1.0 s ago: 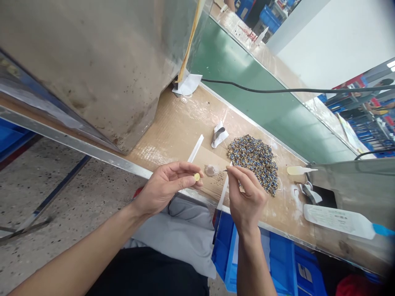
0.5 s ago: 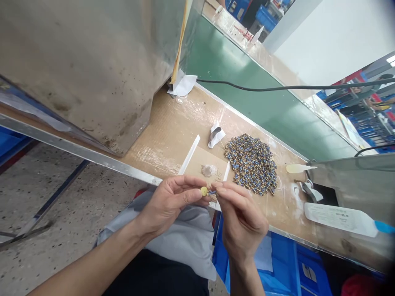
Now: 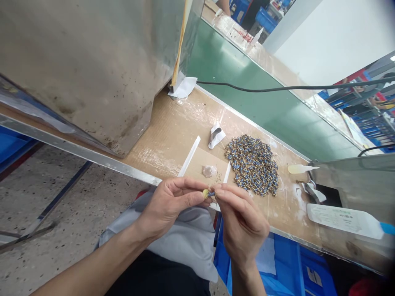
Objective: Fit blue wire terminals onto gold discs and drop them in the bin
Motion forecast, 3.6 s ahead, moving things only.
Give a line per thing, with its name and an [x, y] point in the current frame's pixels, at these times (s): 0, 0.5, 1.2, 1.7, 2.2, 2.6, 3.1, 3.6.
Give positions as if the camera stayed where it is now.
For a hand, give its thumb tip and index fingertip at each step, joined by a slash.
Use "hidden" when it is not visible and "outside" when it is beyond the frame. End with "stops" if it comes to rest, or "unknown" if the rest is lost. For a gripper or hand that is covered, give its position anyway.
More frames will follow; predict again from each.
small gold disc: [206, 193] [207, 195] [208, 196] [210, 194] [220, 205] [236, 212] hidden hidden
blue wire terminal: [211, 193] [210, 195] [208, 202] [209, 202] [221, 214] [238, 219] [275, 240] hidden
left hand: [210, 195]/[210, 188] [209, 196]/[212, 190] [212, 201]/[213, 195] [209, 197]/[207, 191] [220, 207]/[223, 203] [233, 214]/[230, 201] [250, 240]/[243, 231] [241, 237]/[232, 231]
right hand: [219, 198]/[216, 194] [220, 203]/[214, 199] [213, 216]/[208, 211] [221, 212]/[222, 201] [225, 209]/[222, 206] [240, 218]/[244, 214] [278, 239]/[273, 238] [262, 228]/[263, 229]

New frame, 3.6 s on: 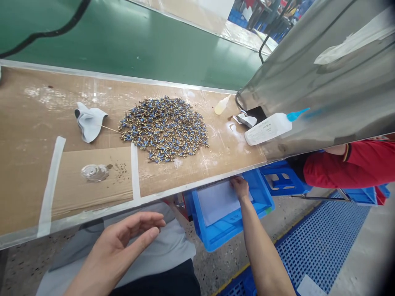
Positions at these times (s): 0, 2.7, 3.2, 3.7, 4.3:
blue wire terminal: hidden [58, 183] [53, 187] [53, 189] [59, 187]
right hand: [230, 177]/[233, 177] [76, 180]/[58, 182] [66, 180]/[50, 187] [70, 184]/[49, 193] [71, 182]/[56, 189]

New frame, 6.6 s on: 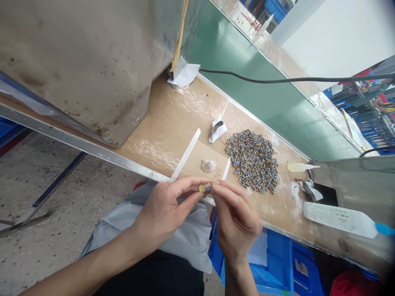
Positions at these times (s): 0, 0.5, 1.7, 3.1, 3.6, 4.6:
small gold disc: [202, 188] [203, 190] [206, 200] [222, 211] [257, 242] hidden
blue wire terminal: [209, 189] [207, 191] [206, 204] [224, 220] [255, 244] hidden
left hand: [205, 194]/[212, 183] [203, 196]/[213, 185] [199, 204]/[209, 204] [220, 215]/[223, 224] [261, 247]/[250, 246] [227, 243]/[217, 239]
right hand: [215, 194]/[213, 189] [214, 196]/[211, 191] [209, 218]/[204, 216] [228, 213]/[227, 212] [264, 248]/[259, 242] [262, 222]/[264, 223]

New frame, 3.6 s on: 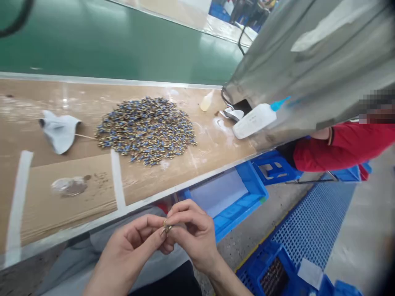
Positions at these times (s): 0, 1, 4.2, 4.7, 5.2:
small translucent glue bottle: hidden hidden hidden outside [82, 193]
left hand: [173, 228]/[173, 231] [167, 238]/[170, 235] unknown
right hand: [168, 231]/[166, 227] [227, 168]/[231, 167] unknown

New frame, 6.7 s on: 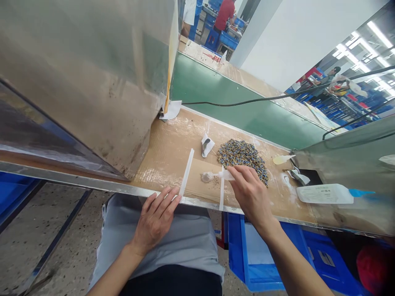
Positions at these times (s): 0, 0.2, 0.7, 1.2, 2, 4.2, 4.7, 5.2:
right hand: [235, 179]/[226, 168] [235, 179]/[225, 167] [234, 178]/[225, 167] [235, 179]/[225, 168] [231, 179]/[225, 169] [179, 211]/[181, 218] [228, 155]/[225, 155] [213, 147]/[213, 151]

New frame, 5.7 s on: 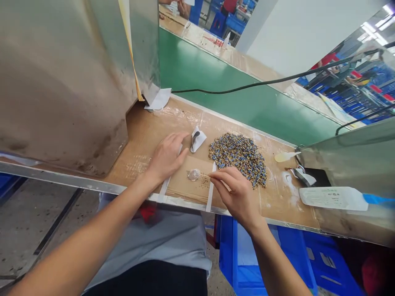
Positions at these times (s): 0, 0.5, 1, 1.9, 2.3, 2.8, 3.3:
thin wooden toothpick: [205, 175] [201, 173] [201, 175] [202, 142] [203, 140] [200, 177] [199, 181]
left hand: [186, 149]/[190, 135] [184, 148]/[189, 136] [184, 147]/[189, 137] [185, 151]/[193, 140] [186, 152]/[195, 142] [184, 152]/[191, 142] [184, 151]/[190, 141]
right hand: [215, 178]/[209, 179] [208, 174]/[204, 176] [209, 177]/[205, 177] [206, 141]/[202, 142] [205, 140]/[202, 141] [210, 182]/[205, 180] [208, 192]/[202, 187]

